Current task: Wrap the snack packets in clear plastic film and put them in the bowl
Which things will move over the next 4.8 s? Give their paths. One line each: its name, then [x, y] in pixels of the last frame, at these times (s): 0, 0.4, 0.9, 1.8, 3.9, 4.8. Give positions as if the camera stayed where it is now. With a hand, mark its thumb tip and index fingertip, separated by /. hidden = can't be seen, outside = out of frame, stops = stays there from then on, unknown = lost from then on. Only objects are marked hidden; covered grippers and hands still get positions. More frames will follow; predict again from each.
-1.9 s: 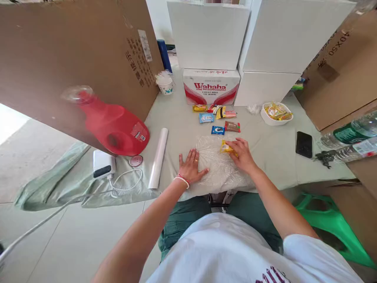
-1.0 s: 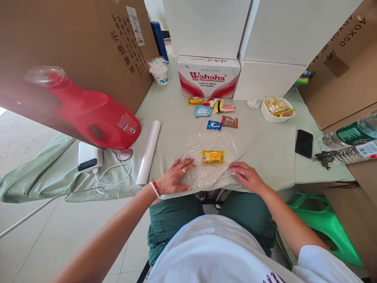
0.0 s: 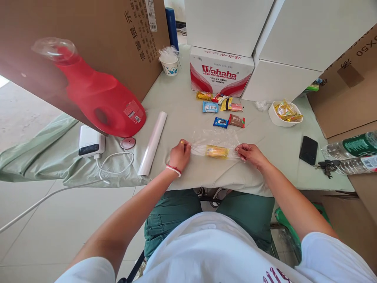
clear plastic film sheet: [215, 147] [217, 147] [206, 150] [219, 152] hidden hidden
clear plastic film sheet: [262, 105] [262, 105] [262, 105] [262, 105] [262, 105] [248, 137]
left hand: [189, 145]/[190, 147] [191, 153]/[196, 145] [198, 155]/[205, 149] [216, 156]/[220, 152] [181, 167]/[187, 156] [189, 164]/[191, 160]
right hand: [235, 149]/[236, 153] [223, 134]/[220, 126] [212, 154]/[207, 152] [216, 171]/[210, 169] unknown

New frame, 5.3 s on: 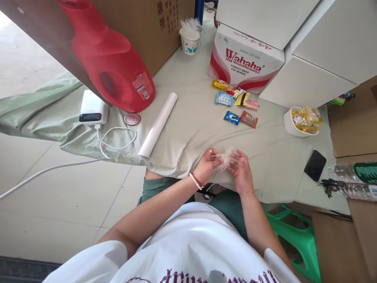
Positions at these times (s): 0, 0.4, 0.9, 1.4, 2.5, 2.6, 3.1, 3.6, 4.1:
clear plastic film sheet: [225, 160] [224, 163] [226, 158] [217, 158] [226, 159] [227, 159] [230, 152] stops
left hand: [227, 160]/[216, 158] [212, 148]/[205, 156] [200, 143]/[199, 150] [191, 144]/[192, 147] [205, 162]/[206, 145] [205, 163]/[206, 145] [203, 162]/[200, 140] [199, 147]/[201, 136] [202, 150]/[209, 137]
right hand: [237, 157]/[235, 152] [243, 161]/[244, 157] [261, 163]/[262, 164] [223, 170]/[220, 161] [246, 188]/[237, 184] [253, 183]/[245, 179] [250, 163]/[250, 153] [195, 173]/[192, 159] [207, 175]/[202, 163]

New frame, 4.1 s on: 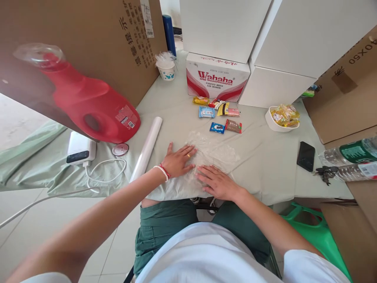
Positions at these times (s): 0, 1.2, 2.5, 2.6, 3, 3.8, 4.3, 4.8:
clear plastic film sheet: [211, 157] [211, 157] [203, 154] [198, 150] [194, 156] [202, 160] [211, 157] [193, 152]
light blue snack packet: [207, 112] [200, 154] [203, 156] [203, 156] [197, 155] [200, 156] [202, 154] [193, 152]
left hand: [194, 164]/[199, 151] [195, 183]/[192, 159] [169, 160]/[173, 151] [191, 170]/[203, 160] [196, 169]/[204, 161] [191, 155]/[191, 153] [202, 166]/[205, 152] [198, 170]/[200, 167]
right hand: [203, 189]/[195, 178] [208, 157]/[198, 148] [205, 140]/[202, 128] [204, 142]/[200, 132] [205, 155]/[197, 153] [205, 161]/[195, 162] [220, 155]/[225, 148] [196, 152]/[195, 152]

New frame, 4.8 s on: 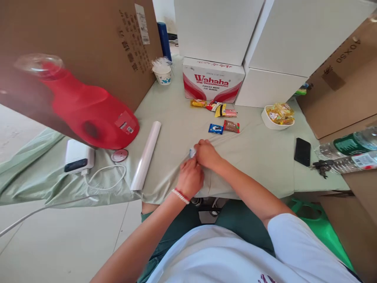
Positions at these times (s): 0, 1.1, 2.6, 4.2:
clear plastic film sheet: [193, 153] [285, 112] stops
light blue snack packet: [193, 153] [285, 112] stops
yellow snack packet: [199, 103] [199, 103] [194, 101] [208, 114]
white paper cup with teal print: [164, 76] [164, 76] [164, 76] [165, 86]
wad of crumpled plastic film: [161, 65] [161, 65] [161, 65] [162, 75]
left hand: [199, 170]/[201, 167] [181, 175]/[185, 165] [181, 174]/[185, 169] [165, 84]/[166, 83]
right hand: [196, 152]/[195, 153] [290, 109]/[287, 109] [197, 107]/[196, 98] [249, 158]/[250, 145]

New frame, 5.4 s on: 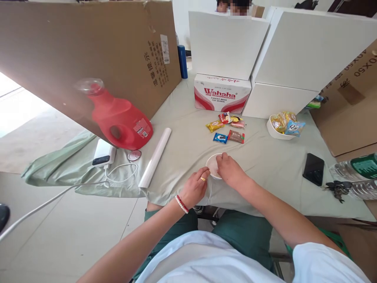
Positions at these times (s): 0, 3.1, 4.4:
white paper cup with teal print: [215, 167] [306, 113] [306, 113]
wad of crumpled plastic film: [214, 164] [257, 110] [250, 112]
left hand: [204, 180]/[213, 174] [178, 175]/[180, 174] [207, 180]/[208, 166]
right hand: [221, 168]/[218, 160] [243, 121]/[242, 121] [239, 159]/[242, 161]

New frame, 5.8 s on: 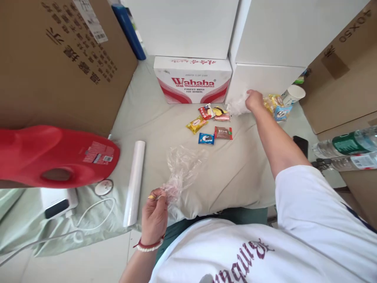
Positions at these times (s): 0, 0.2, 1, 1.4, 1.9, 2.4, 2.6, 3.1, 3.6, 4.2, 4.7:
clear plastic film sheet: [181, 171] [174, 174] [179, 204] [199, 193] [203, 186] [210, 183] stops
red and white snack packet: [206, 112] [206, 112] [206, 112] [206, 112] [206, 112] [206, 112] [206, 112] [206, 112] [206, 112] [218, 122] [212, 169]
left hand: [165, 190]/[164, 193] [175, 188]/[172, 191] unknown
right hand: [256, 80]/[250, 89] [237, 121]/[235, 132] [199, 184]/[198, 184] [226, 168]/[226, 169] [228, 166]/[227, 169] [248, 165]/[249, 160] [219, 173]/[213, 169] [187, 202]/[183, 192] [215, 130]/[210, 126] [225, 120]/[222, 116] [215, 176]/[210, 162]

